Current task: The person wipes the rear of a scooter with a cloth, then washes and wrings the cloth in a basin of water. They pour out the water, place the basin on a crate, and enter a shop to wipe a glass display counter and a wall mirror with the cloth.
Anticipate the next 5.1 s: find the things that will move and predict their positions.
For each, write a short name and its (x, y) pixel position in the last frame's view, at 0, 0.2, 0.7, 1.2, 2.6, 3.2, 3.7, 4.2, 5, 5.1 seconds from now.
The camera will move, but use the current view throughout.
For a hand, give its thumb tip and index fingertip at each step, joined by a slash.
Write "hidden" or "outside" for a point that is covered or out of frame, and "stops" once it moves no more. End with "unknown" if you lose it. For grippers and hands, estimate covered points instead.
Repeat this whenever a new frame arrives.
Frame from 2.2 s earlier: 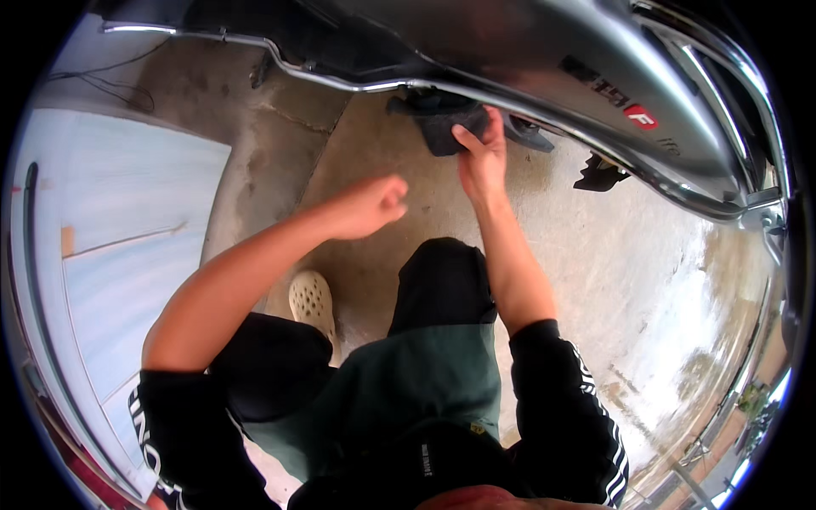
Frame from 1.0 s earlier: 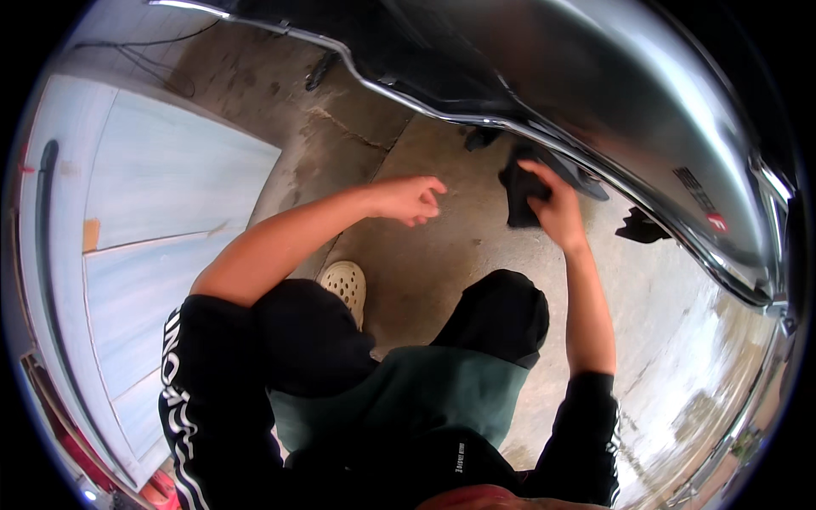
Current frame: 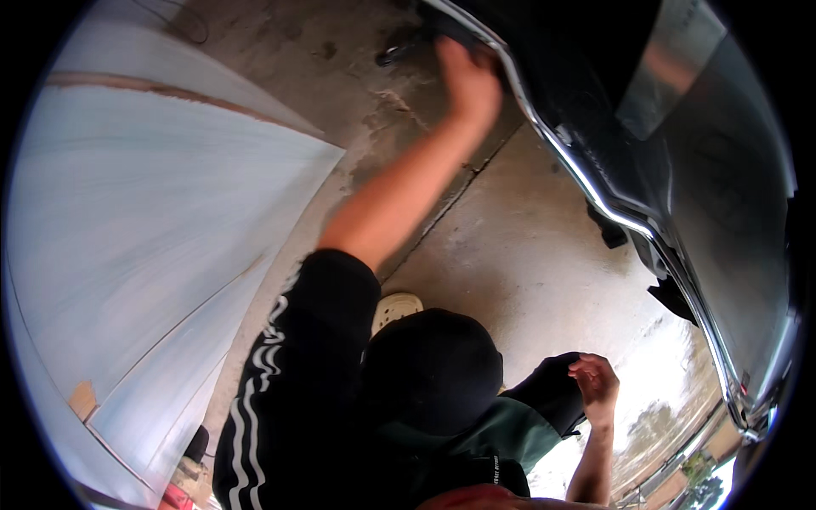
dark gray cloth: (459, 36) (474, 51) outside (404, 31) (457, 77) (548, 187) (566, 195) (579, 186) (607, 286) (615, 290)
left hand: (482, 52)/(463, 26) (496, 65)/(474, 35) (411, 6)/outside (422, 38)/(399, 18) (476, 91)/(457, 60) (553, 173)/(546, 159) (560, 173)/(554, 160) (589, 170)/(587, 158) (597, 276)/(600, 257) (607, 285)/(611, 267)
right hand: (580, 372)/(583, 357) (588, 354)/(591, 338) (594, 385)/(598, 373) (598, 367)/(601, 356) (593, 391)/(595, 381) (610, 389)/(611, 382) (612, 396)/(613, 391) (603, 393)/(606, 386) (590, 320)/(616, 281) (601, 312)/(626, 278)

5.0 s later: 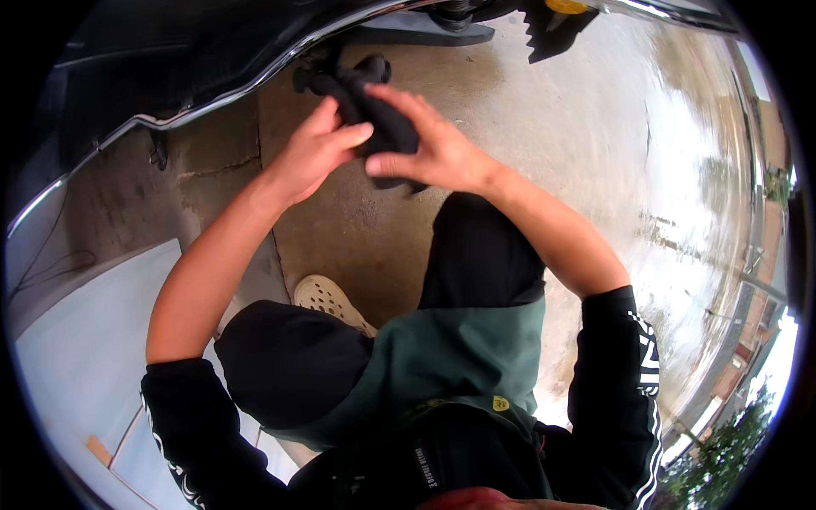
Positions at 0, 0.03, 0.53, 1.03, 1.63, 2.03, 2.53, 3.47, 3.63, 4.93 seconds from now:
dark gray cloth: (380, 121) (388, 114) (413, 46) (492, 63) (555, 28) (514, 82) (520, 56) (456, 17) (449, 9) (489, 65)
left hand: (352, 129)/(355, 109) (360, 124)/(368, 103) (384, 314)/(397, 273) (393, 367)/(407, 317) (417, 320)/(430, 269) (402, 289)/(412, 245) (385, 256)/(398, 218) (403, 257)/(411, 220) (402, 258)/(414, 217) (398, 323)/(417, 262)
right hand: (388, 170)/(382, 106) (388, 150)/(386, 90) (418, 64)/(408, 27) (487, 80)/(499, 47) (541, 41)/(573, 24) (517, 78)/(530, 66) (520, 60)/(538, 48) (462, 19)/(453, 13) (456, 12)/(451, 9) (510, 75)/(502, 69)

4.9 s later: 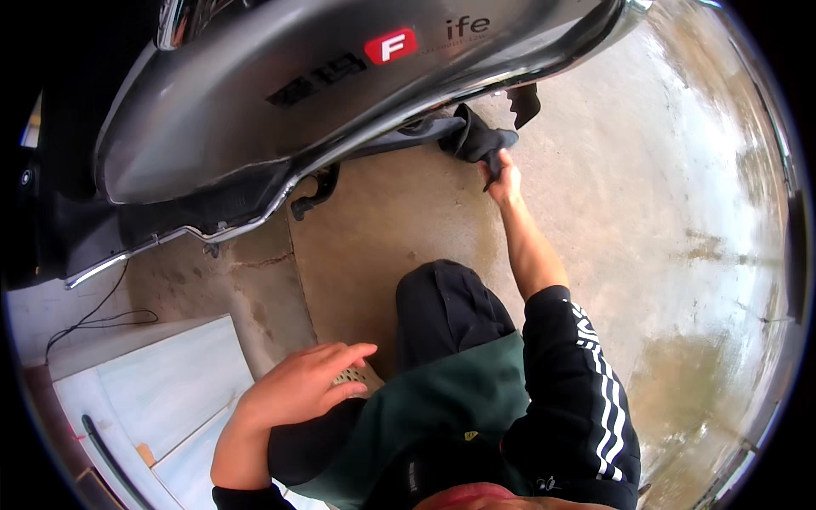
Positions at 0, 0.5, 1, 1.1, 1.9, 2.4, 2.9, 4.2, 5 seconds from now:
dark gray cloth: (481, 142) (444, 147) (407, 153) hidden hidden hidden (381, 152) hidden hidden
left hand: (362, 390)/(376, 349) (320, 395)/(335, 360) (325, 378)/(340, 344) (322, 381)/(337, 347) (309, 391)/(324, 356) (302, 380)/(316, 350) (323, 375)/(342, 341) (353, 412)/(371, 375) (357, 410)/(379, 372)
right hand: (501, 147)/(494, 142) (430, 126)/(408, 115) (412, 126)/(408, 123) (399, 124)/(395, 120) (398, 125)/(381, 116) (406, 125)/(385, 112) (367, 144)/(366, 142) (349, 106)/(349, 97) (337, 92)/(341, 83)

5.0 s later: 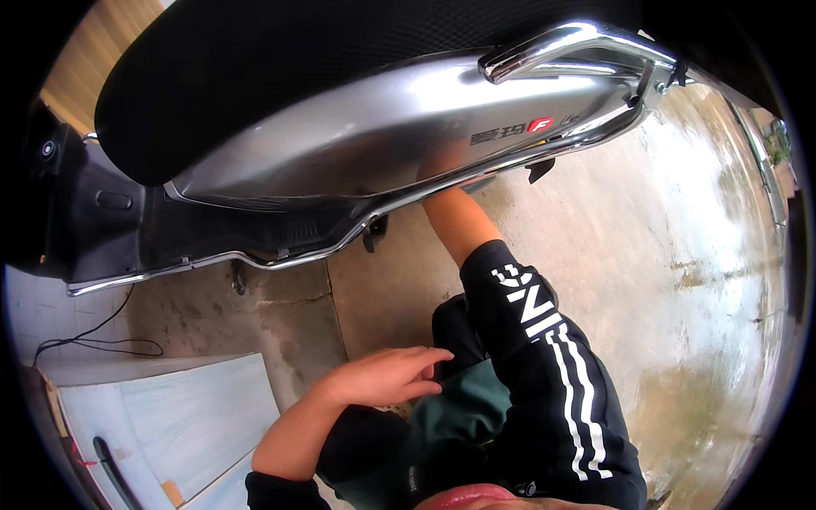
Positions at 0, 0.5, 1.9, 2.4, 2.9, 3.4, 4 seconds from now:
dark gray cloth: hidden (462, 191) (435, 282) (433, 429) hidden hidden hidden
left hand: (435, 388)/(448, 356) (446, 378)/(459, 347) (406, 310)/(396, 270) (456, 467)/(409, 409) unknown
right hand: (380, 150)/(380, 143) (413, 190)/(413, 180) (428, 302)/(418, 285) (490, 416)/(471, 409) outside unknown

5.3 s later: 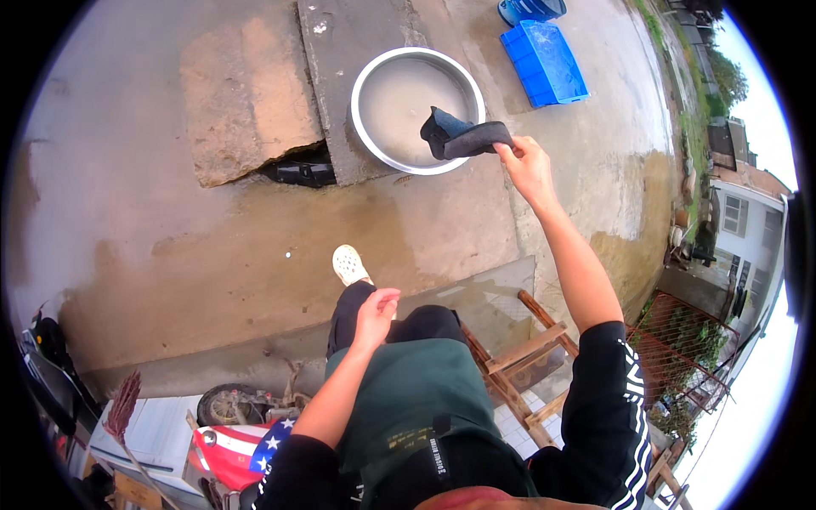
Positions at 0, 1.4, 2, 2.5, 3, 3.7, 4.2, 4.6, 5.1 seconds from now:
dark gray cloth: (462, 135) (427, 122) (433, 134) (447, 123) (429, 117) (451, 121) (431, 121) (433, 133) (428, 133)
left hand: (393, 301)/(396, 292) (439, 253)/(438, 245) (439, 250)/(439, 244) (438, 248)/(438, 242) (437, 245)/(437, 238) (438, 244)/(437, 239) (437, 243)/(436, 235) (420, 142)/(418, 148) (414, 132)/(412, 133)
right hand: (495, 147)/(499, 145) (435, 135)/(436, 120) (435, 122)/(443, 124) (456, 115)/(458, 109) (434, 121)/(433, 105) (474, 100)/(472, 101) (442, 128)/(438, 111) (443, 134)/(438, 127) (440, 127)/(443, 121)

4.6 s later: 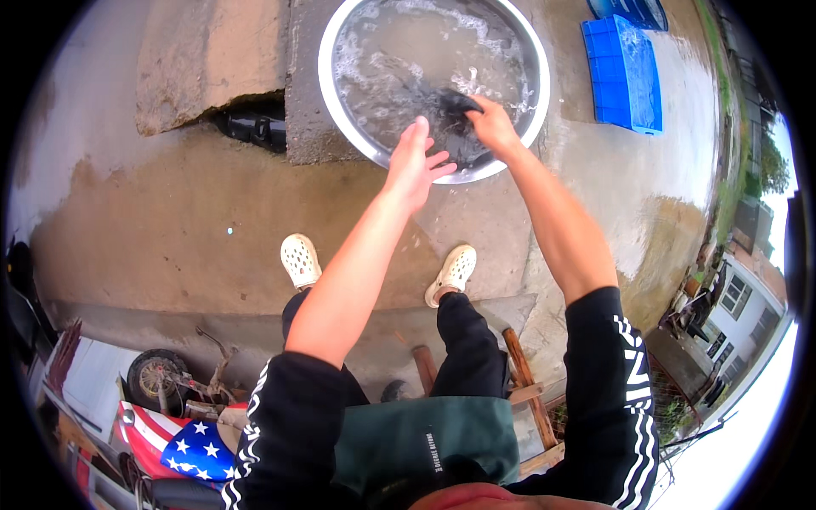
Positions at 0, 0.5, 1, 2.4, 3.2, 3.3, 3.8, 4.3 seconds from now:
dark gray cloth: (451, 112) (442, 110) (425, 114) (506, 50) (425, 96) (449, 98) (418, 93) (418, 97)
left hand: (420, 125)/(419, 131) (418, 105)/(416, 104) (393, 99)/(400, 101) outside/(455, 8) (414, 75)/(421, 77) (421, 84)/(415, 78) (410, 69)/(418, 80) (405, 63)/(417, 86)
right hand: (467, 118)/(462, 104) (466, 105)/(473, 98) (448, 101)/(454, 91) (562, 20)/(534, 42) (455, 98)/(458, 90) (473, 90)/(485, 85) (430, 98)/(437, 91) (425, 125)/(426, 99)

